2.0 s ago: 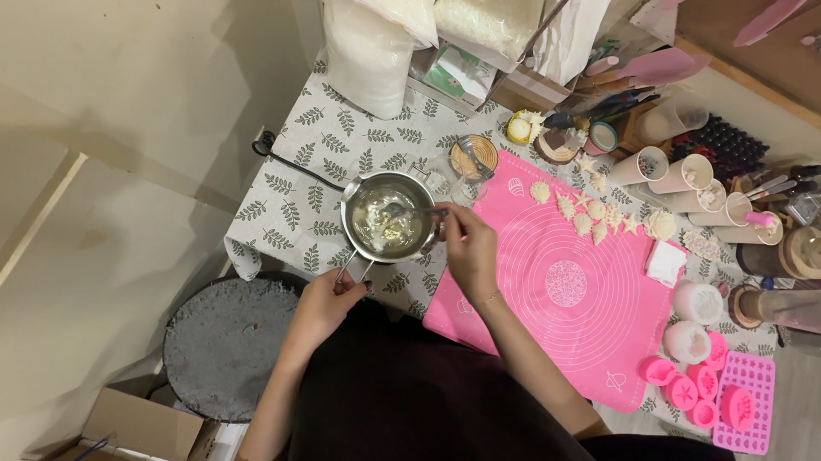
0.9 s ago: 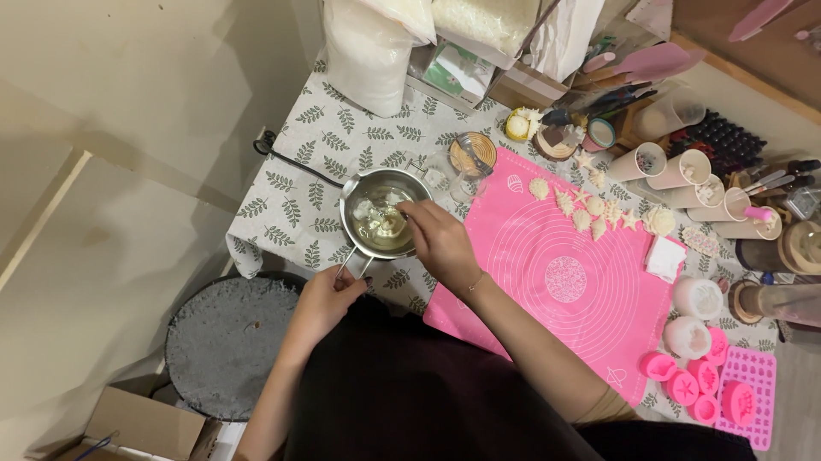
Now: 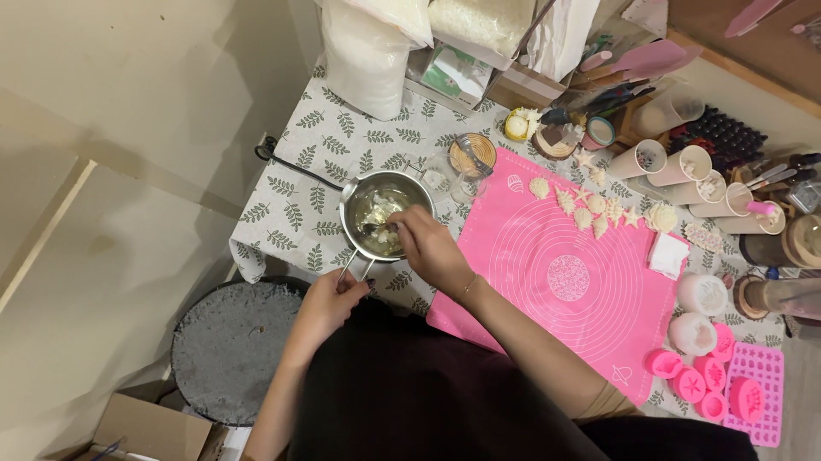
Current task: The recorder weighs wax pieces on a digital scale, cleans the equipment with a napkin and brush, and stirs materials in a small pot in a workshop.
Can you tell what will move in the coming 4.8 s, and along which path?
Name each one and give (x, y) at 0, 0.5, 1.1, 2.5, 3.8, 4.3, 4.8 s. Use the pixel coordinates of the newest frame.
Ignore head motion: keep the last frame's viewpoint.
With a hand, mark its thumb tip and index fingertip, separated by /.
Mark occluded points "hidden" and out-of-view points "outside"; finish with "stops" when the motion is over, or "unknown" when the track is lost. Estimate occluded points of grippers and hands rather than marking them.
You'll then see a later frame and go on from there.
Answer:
metal stirring spoon: (378, 227) (390, 228) (373, 217) (405, 241) (403, 224) (383, 216) (378, 232)
right hand: (397, 228)/(390, 217) (403, 236)/(395, 226) (393, 235)/(384, 221) (422, 249)/(415, 238) (420, 236)/(412, 224) (402, 235)/(391, 220) (401, 248)/(393, 236)

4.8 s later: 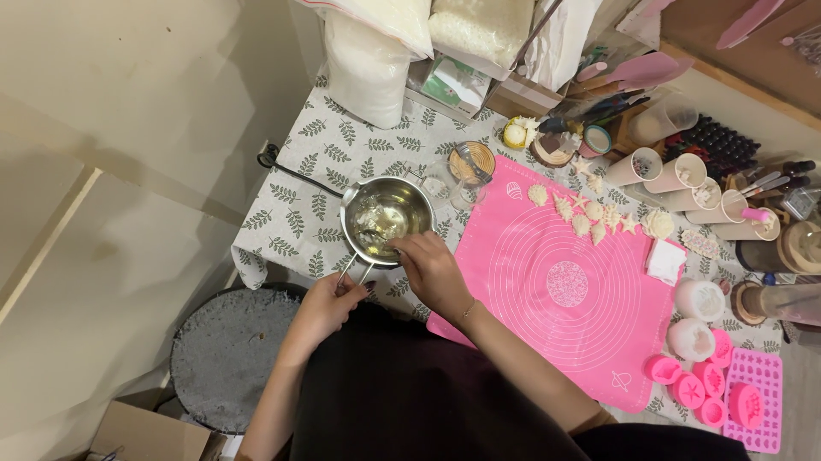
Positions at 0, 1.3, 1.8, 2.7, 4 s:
metal stirring spoon: (378, 238) (410, 239) (417, 239) (394, 243) (387, 228)
right hand: (401, 254)/(393, 241) (430, 253)/(423, 243) (438, 249)/(429, 240) (413, 259)/(404, 247) (405, 243)/(394, 232)

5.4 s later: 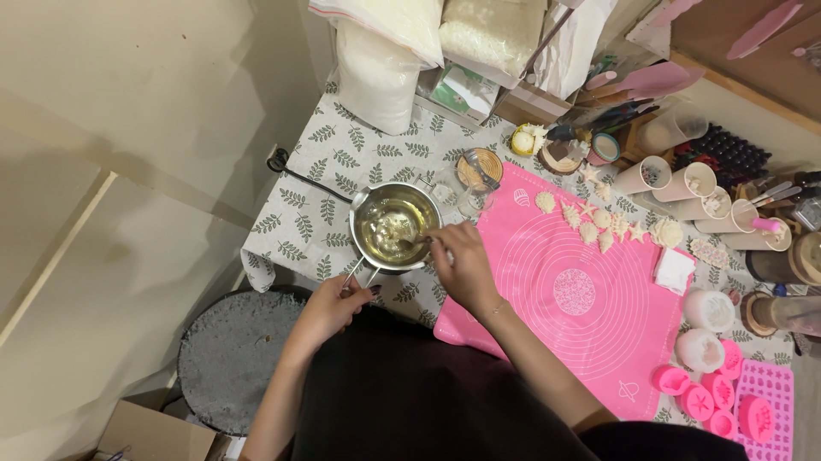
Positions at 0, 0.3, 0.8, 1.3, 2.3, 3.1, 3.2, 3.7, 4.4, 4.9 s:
metal stirring spoon: (417, 242) (407, 225) (410, 236) (410, 233) (407, 220) (414, 224) (408, 210) (414, 221) (415, 212) (419, 224)
right hand: (431, 245)/(422, 239) (429, 232)/(421, 226) (435, 231)/(425, 227) (430, 229)/(420, 224) (426, 229)/(415, 225) (425, 221)/(416, 217) (421, 219)/(412, 214) (421, 219)/(414, 217) (426, 214)/(417, 214) (429, 212)/(421, 210)

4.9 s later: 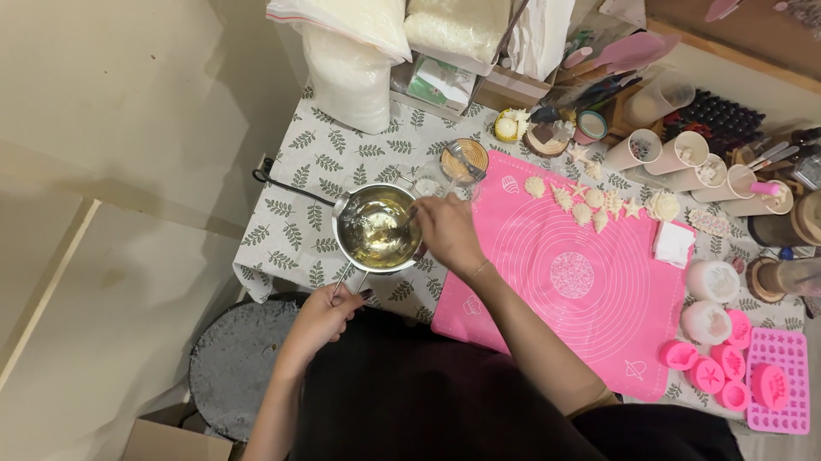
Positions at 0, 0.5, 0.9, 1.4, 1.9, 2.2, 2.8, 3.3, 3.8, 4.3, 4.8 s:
metal stirring spoon: (405, 223) (390, 217) (406, 212) (388, 216) (382, 209) (376, 218) (379, 205) (383, 215) (406, 213) (394, 208) (405, 216)
right hand: (414, 210)/(407, 209) (405, 208)/(399, 210) (408, 207)/(402, 208) (403, 207)/(397, 206) (399, 213)/(390, 207) (391, 215)/(383, 210) (389, 207)/(383, 202) (394, 211)/(388, 208) (409, 201)/(404, 200) (403, 202)/(399, 201) (406, 209)/(399, 204)

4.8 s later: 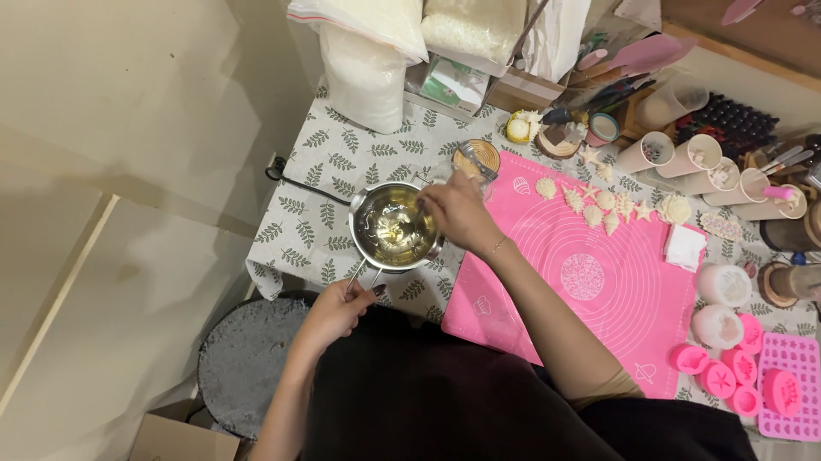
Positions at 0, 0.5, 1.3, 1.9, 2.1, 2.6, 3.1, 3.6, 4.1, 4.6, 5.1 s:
metal stirring spoon: (419, 214) (403, 219) (411, 207) (421, 238) (417, 247) (415, 254) (425, 247) (431, 245) (425, 244) (486, 192) (441, 175)
left hand: (374, 293)/(363, 304) (375, 293)/(364, 304) (374, 296)/(364, 306) (377, 296)/(367, 307) (377, 297)/(367, 308) (378, 298)/(367, 308) (377, 299)/(365, 309) (374, 300)/(359, 313) (369, 300)/(357, 313) (364, 305)/(360, 296) (358, 300)/(345, 280)
right hand: (420, 207)/(414, 202) (414, 212)/(407, 210) (412, 205)/(406, 203) (449, 256)/(435, 245) (447, 280)/(435, 265) (440, 291)/(428, 274) (451, 283)/(439, 267) (453, 278)/(445, 262) (452, 272)/(443, 257) (518, 210)/(500, 204) (458, 177)/(462, 170)

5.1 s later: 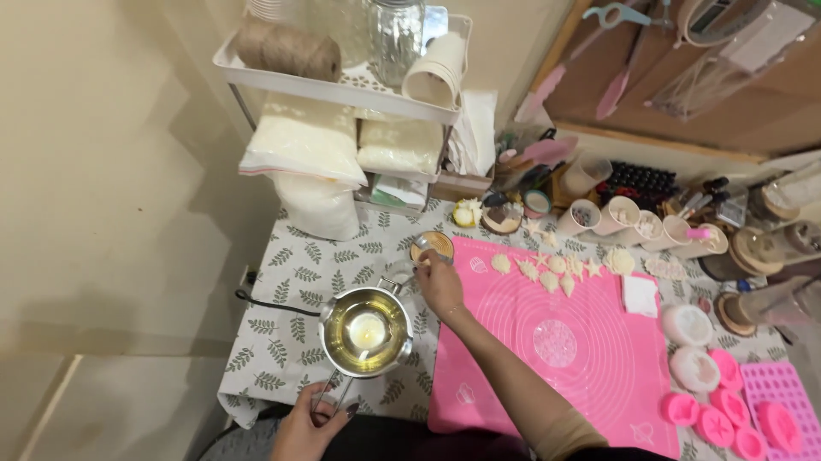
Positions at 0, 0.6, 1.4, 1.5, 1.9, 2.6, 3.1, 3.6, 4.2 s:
left hand: (346, 410)/(330, 390) (341, 410)/(315, 377) (291, 386)/(270, 355) (291, 385)/(269, 354) (301, 382)/(279, 352) (295, 379)/(298, 378) (298, 378)/(284, 359) (280, 397)/(262, 375) (286, 395)/(270, 376)
right hand: (421, 267)/(423, 260) (377, 165)/(382, 159) (347, 170)/(347, 168) (349, 175)/(351, 172) (355, 190)/(357, 186) (368, 209)/(369, 199) (389, 168)/(388, 163) (416, 98)/(409, 103) (425, 107)/(421, 103)

